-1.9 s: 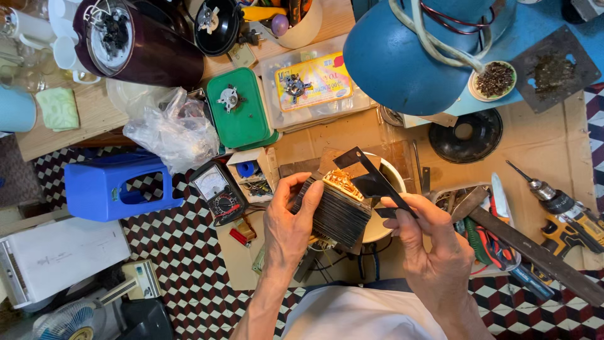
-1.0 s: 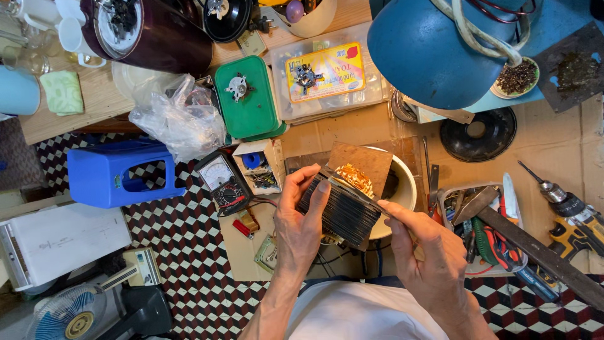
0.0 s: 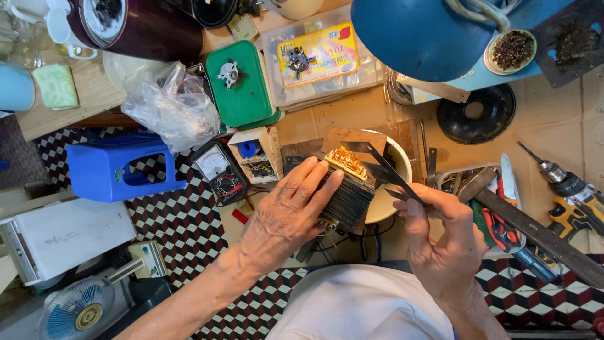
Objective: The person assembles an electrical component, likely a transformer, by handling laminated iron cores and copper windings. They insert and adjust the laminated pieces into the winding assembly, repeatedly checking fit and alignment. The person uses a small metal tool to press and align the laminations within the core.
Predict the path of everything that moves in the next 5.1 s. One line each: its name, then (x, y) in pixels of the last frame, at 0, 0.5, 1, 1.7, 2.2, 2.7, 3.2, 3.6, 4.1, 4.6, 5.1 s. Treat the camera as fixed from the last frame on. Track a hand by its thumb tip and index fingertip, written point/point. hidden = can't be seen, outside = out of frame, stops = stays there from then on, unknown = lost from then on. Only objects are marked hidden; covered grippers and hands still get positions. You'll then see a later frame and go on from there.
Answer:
E-shaped iron lamination: (380, 168) (374, 170) (348, 174) (345, 176) (344, 176) (344, 179) (339, 179) (337, 179) (335, 179) (335, 179) (338, 176)
left hand: (316, 229)/(337, 174) (317, 233)/(338, 176) (319, 225)/(335, 179) (323, 227)/(333, 181) (324, 228)/(332, 182) (323, 226)/(333, 183) (327, 228)/(333, 181) stops
right hand: (412, 203)/(426, 192) (404, 204)/(416, 192) (385, 196)/(388, 183) (381, 203)/(390, 188) (380, 203)/(386, 191) (380, 205)/(388, 192) (377, 205)/(378, 191) (374, 205)/(375, 192) (370, 206)/(368, 190) (370, 209)/(370, 192) (373, 207)/(373, 185)

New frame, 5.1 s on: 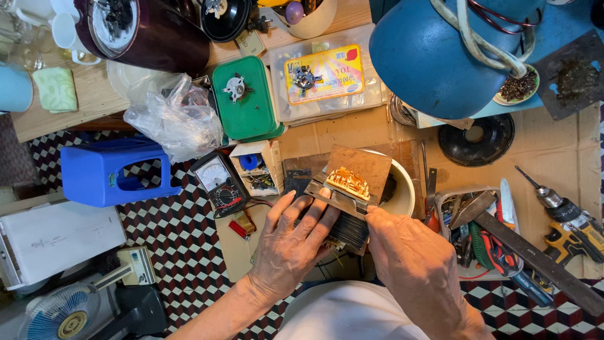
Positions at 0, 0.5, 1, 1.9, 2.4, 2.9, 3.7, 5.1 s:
E-shaped iron lamination: (339, 199) (336, 203) (332, 203) (330, 203) (326, 200) (339, 203) (353, 194) (319, 199)
left hand: (328, 248)/(335, 207) (329, 252)/(336, 210) (325, 251)/(335, 216) (323, 247)/(333, 217) (322, 246)/(333, 211) (328, 255)/(332, 213) (327, 259)/(334, 210) (327, 262)/(328, 217)
right hand: (372, 231)/(373, 211) (366, 232)/(370, 215) (364, 232)/(354, 208) (362, 225)/(354, 208) (356, 228)/(350, 209) (372, 222)/(372, 211) (386, 220)/(388, 205) (344, 220)/(340, 199)

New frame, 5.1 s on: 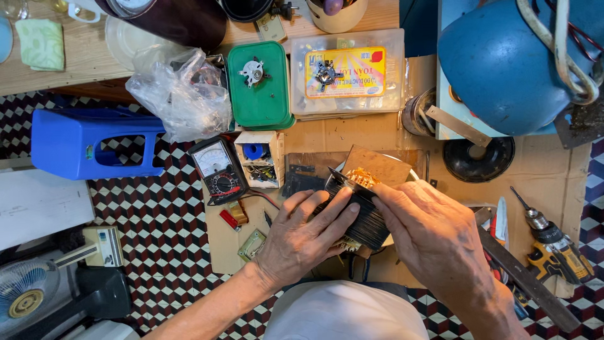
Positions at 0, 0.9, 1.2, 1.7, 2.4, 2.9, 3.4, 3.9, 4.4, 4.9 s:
right hand: (379, 210)/(378, 188) (382, 217)/(377, 194) (380, 219)/(377, 195) (381, 219)/(374, 197) (383, 229)/(369, 200) (411, 233)/(373, 193) (394, 234)/(369, 199) (392, 235)/(364, 196) (392, 236)/(378, 204) (395, 242)/(379, 207)

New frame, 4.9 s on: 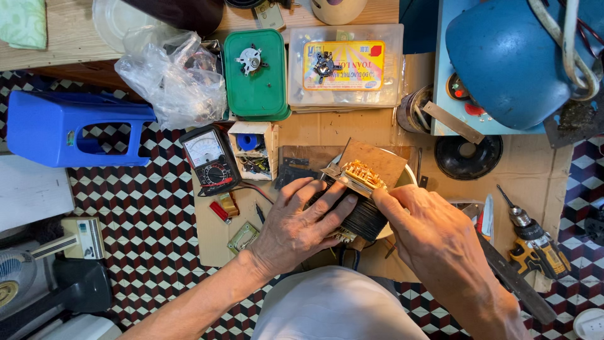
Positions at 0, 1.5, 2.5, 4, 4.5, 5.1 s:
E-shaped iron lamination: (349, 180) (362, 188) (365, 190) (363, 190) (361, 186) hidden
left hand: (335, 245)/(352, 199) (340, 242)/(355, 205) (343, 240)/(358, 203) (335, 178)/(336, 159) (337, 175)/(339, 156) (338, 169)/(345, 147)
right hand: (396, 229)/(382, 193) (404, 219)/(402, 201) (405, 221)/(404, 200) (392, 211)/(397, 203) (389, 205)/(398, 197) (387, 202)/(397, 192)

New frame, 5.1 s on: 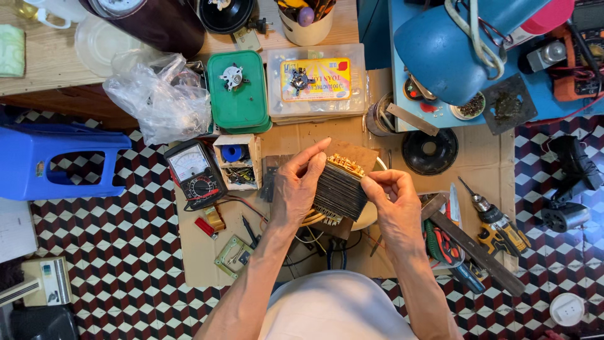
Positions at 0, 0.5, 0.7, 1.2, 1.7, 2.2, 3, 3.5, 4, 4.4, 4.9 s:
transformer with laminated core and copper windings: (338, 191) (335, 188) (337, 187) (336, 186) (339, 185) (341, 183) (339, 185) (333, 187) (334, 191) (328, 204) (328, 202)
brown square board: (356, 156) (356, 156) (356, 156) (356, 156) (356, 156) (356, 156) (356, 156) (356, 156) (356, 156) (341, 172) (321, 193)
left hand: (324, 159)/(327, 143) (300, 162)/(313, 150) (258, 179)/(279, 169) (280, 209)/(269, 200) (278, 190)/(271, 186) (279, 196)/(273, 161) (305, 191)/(319, 147) (303, 193)/(316, 154) (291, 198)/(278, 160) (339, 252)/(346, 248) (329, 240)/(333, 245)
right hand: (367, 183)/(374, 178) (397, 190)/(390, 177) (359, 213)/(376, 182) (352, 214)/(356, 189) (352, 215)/(358, 189) (368, 219)/(386, 189) (353, 217)/(382, 178) (351, 215)/(372, 178) (339, 231)/(375, 204) (310, 178)/(310, 158) (312, 189)/(321, 171)

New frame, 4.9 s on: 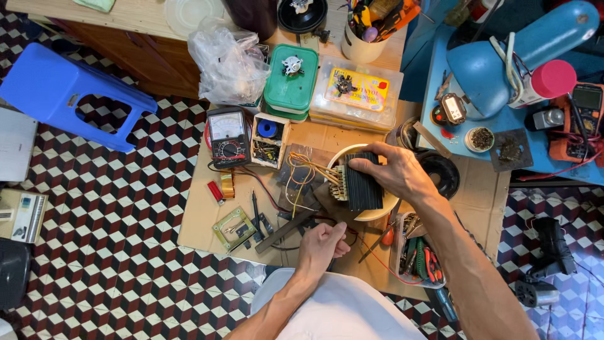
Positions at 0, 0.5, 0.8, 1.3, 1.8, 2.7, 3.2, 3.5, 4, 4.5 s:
transformer with laminated core and copper windings: (361, 181) (364, 212) (362, 213) (372, 211) (378, 216) (378, 215) (383, 217) (404, 256) (452, 280) (451, 237)
brown square board: (357, 171) (337, 185) (338, 187) (352, 188) stops
left hand: (343, 226)/(341, 237) (335, 204)/(317, 181) (335, 196)/(326, 177) (338, 208)/(351, 184) (348, 220)/(379, 195) (352, 222)/(378, 197) (358, 221)/(380, 198) (371, 263)/(395, 233) (427, 279)/(446, 258) (424, 234)/(443, 216)
right hand: (354, 164)/(361, 155) (412, 214)/(414, 205) (411, 233)/(419, 217) (396, 245)/(410, 220) (388, 243)/(401, 212) (384, 240)/(398, 207) (393, 244)/(404, 212) (417, 286)/(435, 254) (463, 310)/(474, 277) (463, 258)/(475, 235)

